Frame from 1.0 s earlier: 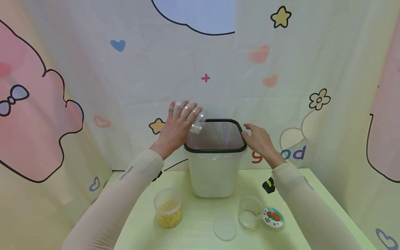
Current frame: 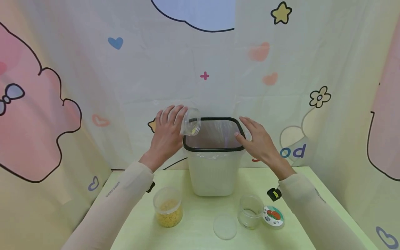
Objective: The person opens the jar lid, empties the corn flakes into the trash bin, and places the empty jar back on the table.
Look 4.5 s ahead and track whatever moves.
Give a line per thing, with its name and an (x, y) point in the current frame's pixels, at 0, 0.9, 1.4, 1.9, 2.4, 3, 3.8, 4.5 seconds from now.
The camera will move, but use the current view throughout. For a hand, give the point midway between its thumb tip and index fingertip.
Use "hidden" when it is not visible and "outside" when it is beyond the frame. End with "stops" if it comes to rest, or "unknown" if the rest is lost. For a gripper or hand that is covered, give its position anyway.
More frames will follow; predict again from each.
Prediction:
empty clear plastic jar: (188, 122) (189, 133) (190, 145) (192, 156) (192, 171) (192, 185) (193, 197) (197, 204)
left hand: (185, 121) (187, 135) (189, 145) (190, 156) (192, 169) (193, 181) (195, 192) (198, 199)
right hand: (237, 126) (232, 138) (228, 145) (228, 156) (229, 168) (227, 183) (224, 197) (223, 202)

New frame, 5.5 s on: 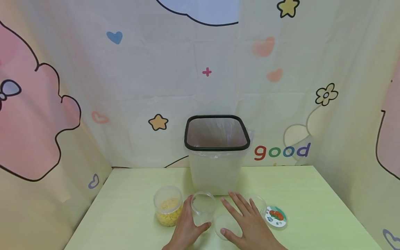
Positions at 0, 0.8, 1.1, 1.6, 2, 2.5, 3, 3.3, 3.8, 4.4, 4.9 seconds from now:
left hand: (202, 203) (201, 204) (201, 202) (206, 201) (211, 201) (209, 197) (200, 193) (192, 190) (179, 188) (169, 187) (166, 193)

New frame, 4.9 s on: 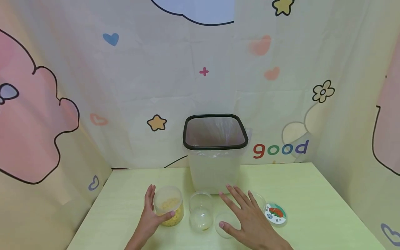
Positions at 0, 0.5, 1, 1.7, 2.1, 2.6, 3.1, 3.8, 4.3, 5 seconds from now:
clear jar of corn flakes: (169, 208) (169, 207) (169, 207) (166, 205) (161, 201) (161, 195) (169, 189) (194, 189) (202, 193) (205, 195)
translucent round jar lid: (168, 198) (168, 198) (167, 198) (166, 197) (163, 193) (171, 190) (183, 186) (205, 186) (213, 189) (217, 192)
left hand: (166, 193) (168, 198) (172, 198) (171, 196) (170, 192) (176, 189) (186, 186) (206, 185) (214, 186) (217, 188)
right hand: (220, 203) (220, 203) (220, 202) (219, 198) (219, 195) (218, 190) (215, 187) (209, 184) stops

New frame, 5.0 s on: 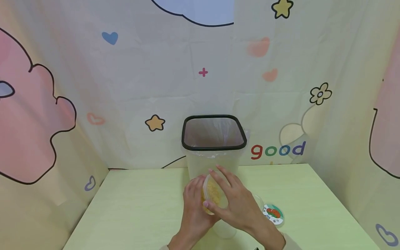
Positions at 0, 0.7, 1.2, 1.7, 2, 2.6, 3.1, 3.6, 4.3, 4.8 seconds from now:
right hand: (208, 182) (210, 184) (209, 188) (209, 192) (210, 194) (210, 197) (212, 200) (209, 194) (208, 184) (209, 189)

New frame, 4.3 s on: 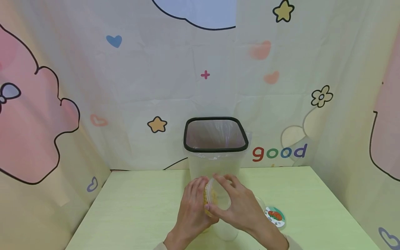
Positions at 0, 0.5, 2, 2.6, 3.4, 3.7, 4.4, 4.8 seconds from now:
right hand: (210, 186) (211, 190) (215, 186) (214, 181) (213, 195) (215, 200) (218, 179) (215, 181)

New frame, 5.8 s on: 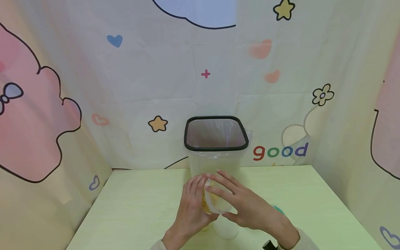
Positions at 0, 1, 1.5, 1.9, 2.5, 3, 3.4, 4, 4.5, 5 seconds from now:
right hand: (216, 197) (216, 179) (211, 189) (215, 194) (215, 178) (211, 181) (210, 190) (213, 198) (210, 181) (209, 180)

